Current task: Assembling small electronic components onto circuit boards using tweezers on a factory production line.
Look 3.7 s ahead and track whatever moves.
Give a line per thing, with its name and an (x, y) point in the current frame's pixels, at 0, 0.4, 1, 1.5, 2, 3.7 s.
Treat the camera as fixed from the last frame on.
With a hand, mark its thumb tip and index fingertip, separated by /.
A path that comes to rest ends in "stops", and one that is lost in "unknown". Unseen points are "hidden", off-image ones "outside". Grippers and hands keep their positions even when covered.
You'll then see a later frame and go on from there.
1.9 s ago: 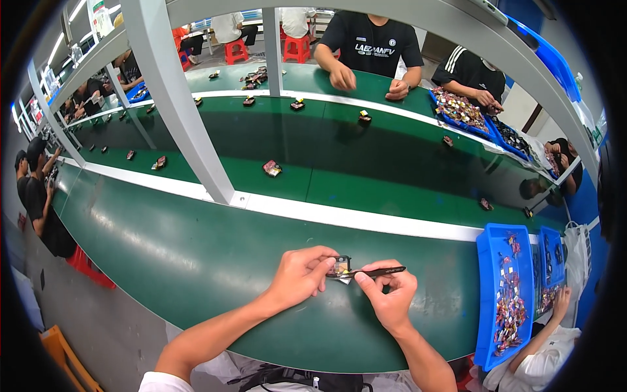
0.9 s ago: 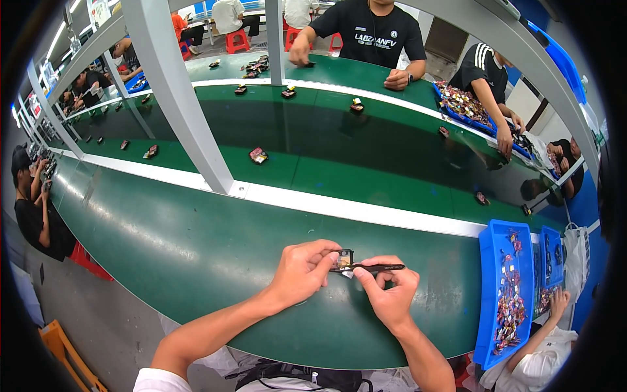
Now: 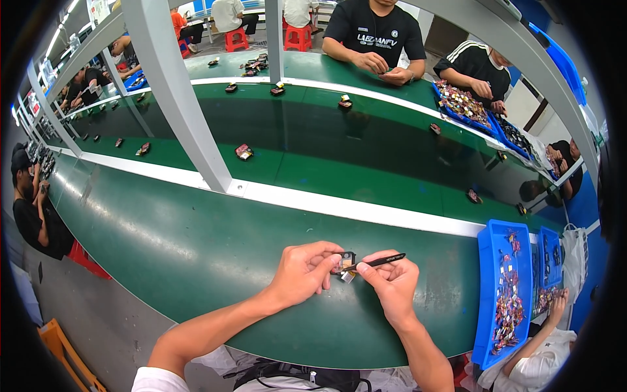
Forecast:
black tweezers: (376, 262) (376, 261) (378, 264) (377, 275) (380, 277) (372, 282)
right hand: (362, 265)/(366, 260) (364, 266)/(366, 260) (363, 269)/(368, 263) (358, 274)/(366, 273) (361, 272)/(366, 271) (357, 279)/(362, 279)

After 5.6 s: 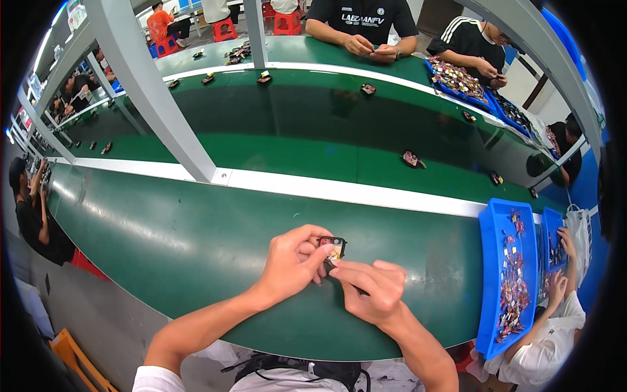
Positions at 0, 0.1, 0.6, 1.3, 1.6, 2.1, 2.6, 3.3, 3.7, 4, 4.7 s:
black tweezers: (359, 287) (357, 286) (350, 261) (341, 266) (345, 263) (369, 249) (367, 252) (370, 248) (370, 247) (370, 247) (376, 253)
small black circuit module with battery: (333, 251) (332, 251) (286, 141) (253, 138) stops
small black circuit module with battery: (411, 159) (411, 159) (411, 159) (410, 159) (406, 169) (330, 256) (322, 252) (329, 255) stops
left hand: (329, 248)/(331, 239) (329, 248)/(330, 239) (279, 134)/(273, 135) (384, 150)/(375, 149) (374, 158)/(366, 157) (318, 242)/(317, 232) (324, 246)/(322, 238) (329, 250)/(328, 242) (331, 253)/(330, 242) (330, 252)/(328, 242) (326, 242)/(332, 239)
right hand: (348, 271)/(341, 273) (343, 269)/(339, 272) (342, 255)/(344, 255) (332, 260)/(335, 259) (335, 260)/(340, 258) (351, 252)/(358, 245) (350, 255)/(357, 249) (353, 252)/(358, 245) (355, 253)/(358, 247) (354, 254)/(358, 246) (356, 257)/(362, 251)

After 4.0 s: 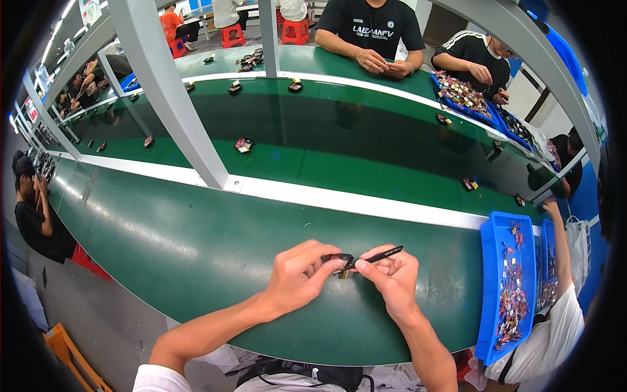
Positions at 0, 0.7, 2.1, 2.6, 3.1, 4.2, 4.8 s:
black tweezers: (375, 257) (381, 262) (372, 272) (374, 276) (373, 286) (340, 277) (340, 277)
small black circuit module with battery: (342, 264) (342, 261) (338, 259) (340, 259) (339, 258) hidden (256, 150)
small black circuit module with battery: (468, 183) (468, 183) (468, 183) (468, 183) (468, 183) (468, 183) (409, 170)
left hand: (336, 261)/(335, 252) (334, 251)/(338, 248) (332, 253)/(335, 246) (335, 257)/(338, 246) (334, 258)/(336, 246) (296, 133)/(289, 127) (407, 161)/(403, 159)
right hand: (360, 263)/(363, 256) (362, 266)/(368, 260) (352, 272)/(358, 268) (353, 273)/(358, 272) (349, 274)/(351, 276) (334, 270)/(337, 269) (337, 272)/(339, 270)

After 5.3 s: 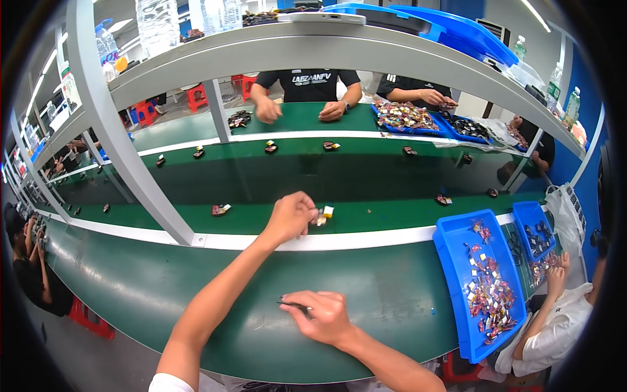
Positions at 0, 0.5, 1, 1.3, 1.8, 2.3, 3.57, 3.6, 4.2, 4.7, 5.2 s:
black tweezers: (294, 305) (302, 301) (321, 287) (322, 290) (324, 289) (318, 285) (319, 293) (319, 293) (318, 296) (317, 294) (312, 299)
small black circuit module with battery: (321, 216) (262, 276) (263, 279) (267, 282) stops
left hand: (315, 212)/(311, 212) (271, 277)/(273, 271) (276, 284)/(277, 275) (280, 287)/(281, 278) unknown
right hand: (287, 305)/(290, 302) (289, 305)/(293, 298) (308, 293)/(313, 286) (306, 293)/(311, 286) (307, 291)/(313, 285) (305, 289)/(309, 283) (305, 295)/(309, 292) (304, 295)/(309, 292) (302, 297)/(306, 293) (300, 298)/(304, 291) (296, 300)/(297, 295)

